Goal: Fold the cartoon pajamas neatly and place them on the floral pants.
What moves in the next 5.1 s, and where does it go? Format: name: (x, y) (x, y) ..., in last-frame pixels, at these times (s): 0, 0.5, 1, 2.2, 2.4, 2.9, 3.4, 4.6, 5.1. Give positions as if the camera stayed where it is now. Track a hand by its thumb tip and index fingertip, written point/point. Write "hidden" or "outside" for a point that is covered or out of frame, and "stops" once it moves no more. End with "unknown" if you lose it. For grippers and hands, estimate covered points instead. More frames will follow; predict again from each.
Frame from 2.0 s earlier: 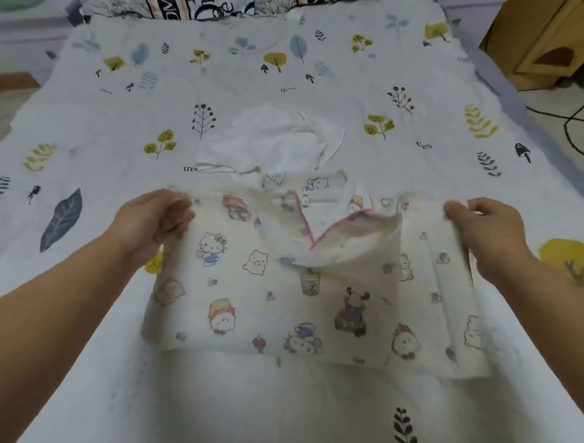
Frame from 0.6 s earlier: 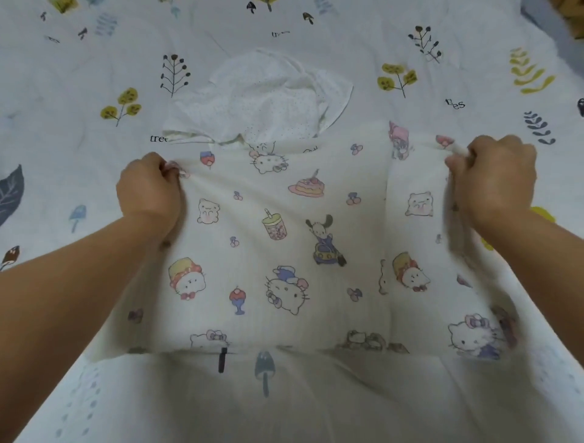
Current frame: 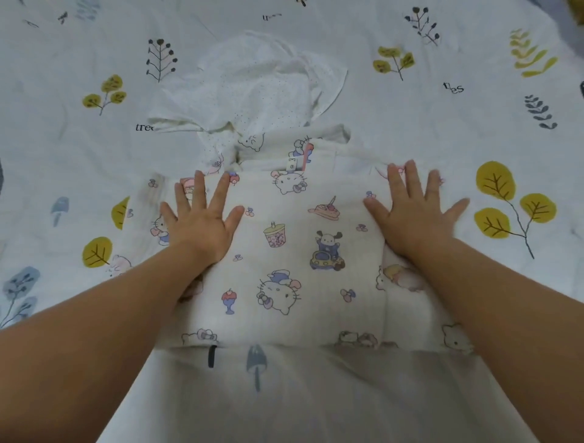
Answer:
cartoon print pajamas: (301, 251) (301, 251) (292, 261) (297, 270) (301, 261) (308, 255) (301, 257) (301, 257) (295, 263)
left hand: (240, 204)/(225, 171) (198, 251)/(187, 212) (121, 310)/(95, 323) (193, 227)/(200, 193) (230, 214)/(223, 198) (172, 165)/(168, 168) (281, 238)/(261, 195) (354, 294)/(328, 231) (351, 305)/(340, 256)
right hand: (367, 196)/(393, 164) (438, 267)/(451, 223) (469, 338)/(477, 353) (418, 222)/(413, 179) (399, 198)/(397, 183) (447, 151)/(450, 159) (295, 258)/(322, 206) (454, 318)/(475, 285) (452, 315)/(454, 304)

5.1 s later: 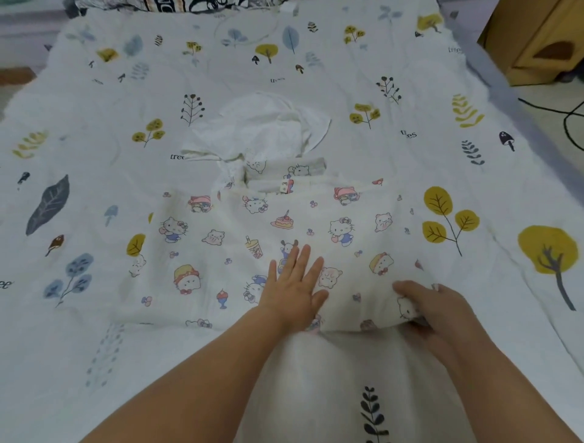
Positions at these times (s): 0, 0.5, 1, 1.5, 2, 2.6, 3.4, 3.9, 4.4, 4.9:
cartoon print pajamas: (283, 251) (237, 235) (235, 243) (216, 251) (212, 254) (212, 254) (194, 326) (193, 386) (25, 422) outside
left hand: (324, 286)/(318, 252) (209, 172)/(251, 189) (228, 249)/(226, 236) (154, 258)/(151, 246) (202, 233)/(203, 204) (184, 234)/(164, 205) (142, 330)/(157, 297) (129, 413)/(137, 366) outside unknown
right hand: (389, 286)/(392, 279) (206, 276)/(210, 256) (255, 263)/(276, 232) (187, 291)/(216, 271) (222, 236)/(241, 206) (239, 232)/(260, 207) (205, 330)/(231, 315) (211, 396)/(235, 368) outside/(77, 371) outside

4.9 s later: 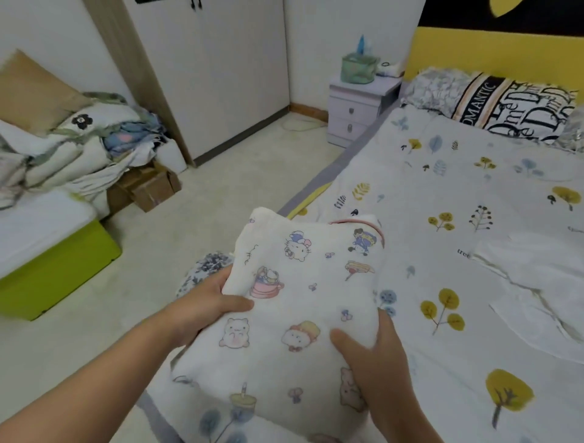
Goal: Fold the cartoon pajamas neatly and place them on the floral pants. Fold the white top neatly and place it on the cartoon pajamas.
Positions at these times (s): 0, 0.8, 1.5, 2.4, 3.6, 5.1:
cartoon print pajamas: (292, 315) (246, 295) (267, 290) stops
white dotted top: (538, 288) (538, 288) (538, 288) (538, 288) (538, 288) (523, 288)
left hand: (255, 309)/(266, 271) (221, 310)/(191, 303) (241, 264)/(236, 245) (237, 263)/(235, 268) outside (516, 325)/(521, 327)
right hand: (333, 328)/(350, 307) (258, 262)/(249, 249) (256, 293)/(281, 271) (257, 267)/(262, 263) outside (577, 339)/(563, 329)

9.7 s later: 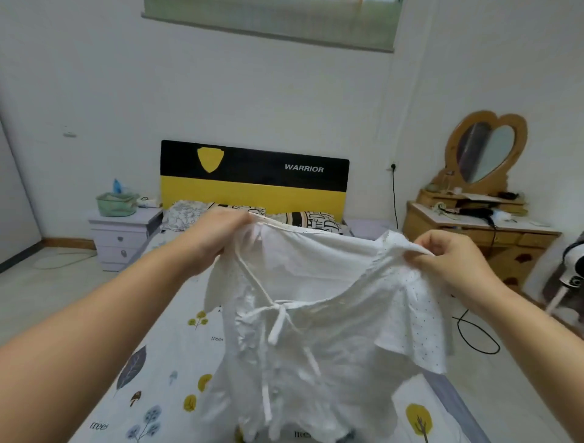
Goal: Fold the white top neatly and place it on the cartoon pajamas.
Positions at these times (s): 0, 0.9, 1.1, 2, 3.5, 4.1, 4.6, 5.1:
white dotted top: (319, 329) (306, 345) (306, 344) (275, 401) (269, 434) (282, 428) (268, 432) (264, 435)
left hand: (254, 221)/(253, 231) (243, 247)/(225, 249) (252, 260)/(232, 256) (226, 325)/(213, 333) (275, 405)/(276, 385) (305, 368)/(308, 383) (281, 373)/(274, 380) (275, 382)/(274, 365)
right hand: (402, 252)/(407, 256) (388, 255)/(391, 268) (416, 250)/(409, 263) (325, 341)/(329, 332) (286, 392)/(292, 376) (315, 383)/(317, 382) (299, 395)/(301, 385) (288, 391)/(294, 373)

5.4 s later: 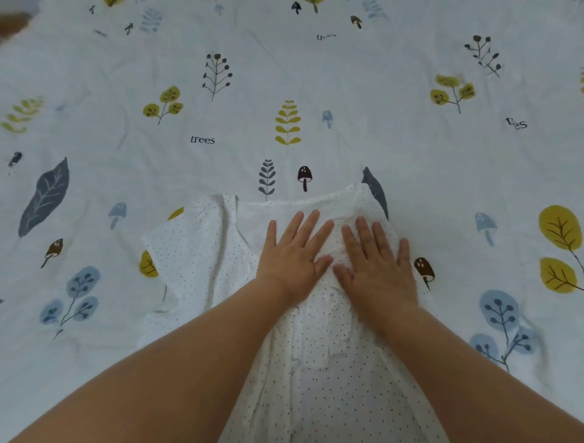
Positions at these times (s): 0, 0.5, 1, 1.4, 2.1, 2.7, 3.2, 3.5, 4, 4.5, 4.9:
white dotted top: (306, 329) (286, 337) (286, 349) (305, 349) (305, 349) (316, 400) outside outside outside (326, 431) (326, 395)
left hand: (333, 254)/(331, 217) (175, 248)/(164, 238) (202, 252)/(196, 252) (254, 277)/(252, 231) (214, 317)/(213, 275) outside outside outside outside outside outside/(269, 437)
right hand: (337, 257)/(353, 218) (311, 268)/(320, 247) (300, 271)/(297, 258) (272, 281)/(278, 230) (340, 347)/(351, 289) outside outside outside outside outside (420, 413)/outside

